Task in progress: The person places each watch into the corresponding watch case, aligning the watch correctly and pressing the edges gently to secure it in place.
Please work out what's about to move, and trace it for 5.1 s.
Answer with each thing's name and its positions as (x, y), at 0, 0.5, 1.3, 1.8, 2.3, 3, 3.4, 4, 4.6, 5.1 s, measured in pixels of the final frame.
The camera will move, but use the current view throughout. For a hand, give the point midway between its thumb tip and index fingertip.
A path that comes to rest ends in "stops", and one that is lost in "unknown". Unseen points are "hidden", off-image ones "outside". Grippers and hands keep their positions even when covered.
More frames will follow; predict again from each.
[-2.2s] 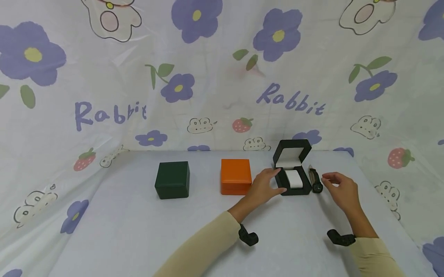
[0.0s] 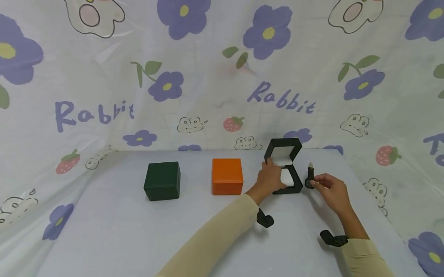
black wristwatch: (309, 181) (308, 178) (308, 177) (307, 175) (299, 171) (283, 170) (276, 169) (262, 172) (255, 175) (253, 172)
white watch cushion: (287, 178) (287, 178) (289, 177) (290, 175) (278, 173) (256, 172) (251, 173) (250, 178) (248, 179) (246, 175)
left hand: (280, 177) (279, 177) (283, 173) (284, 172) (275, 169) (254, 167) (249, 168) (248, 174) (247, 174) (245, 171)
right hand: (307, 177) (305, 174) (306, 173) (305, 171) (297, 169) (284, 167) (278, 165) (264, 165) (257, 169) (256, 169)

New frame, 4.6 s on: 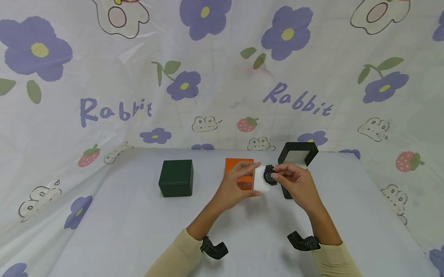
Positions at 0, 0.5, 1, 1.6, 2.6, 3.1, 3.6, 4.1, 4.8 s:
black wristwatch: (270, 175) (267, 172) (265, 167) (263, 165) (263, 167) (263, 167) (264, 167) (265, 168) (261, 166)
white watch cushion: (262, 179) (260, 175) (255, 170) stops
left hand: (261, 175) (259, 172) (254, 168) stops
right hand: (272, 170) (270, 170) (267, 170) (265, 170) (264, 172) stops

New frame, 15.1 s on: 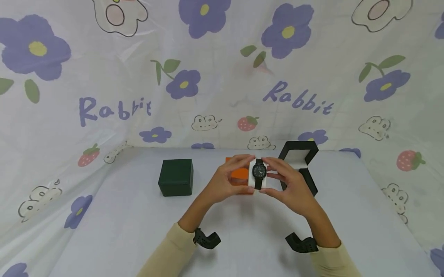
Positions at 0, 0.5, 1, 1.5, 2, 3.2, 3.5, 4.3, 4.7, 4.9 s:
black wristwatch: (259, 172) (270, 171) (284, 170) (294, 168) (298, 170) (300, 172) stops
white watch cushion: (257, 174) (268, 174) (281, 174) (292, 173) (296, 174) (299, 177) stops
left hand: (255, 171) (263, 170) (276, 170) (284, 168) (288, 169) (291, 172) stops
right hand: (262, 173) (271, 172) (283, 170) (292, 169) (294, 170) (298, 172) stops

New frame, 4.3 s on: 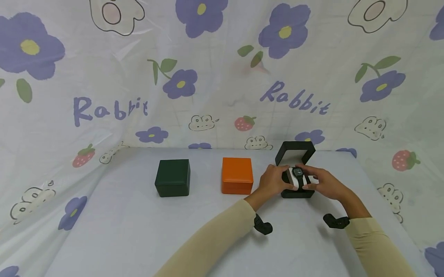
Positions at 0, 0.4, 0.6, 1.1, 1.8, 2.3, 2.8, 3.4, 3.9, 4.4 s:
right hand: (296, 173) (295, 173) (295, 174) (295, 174) (294, 174) (295, 175) (296, 175) (309, 160) (317, 141) (305, 140)

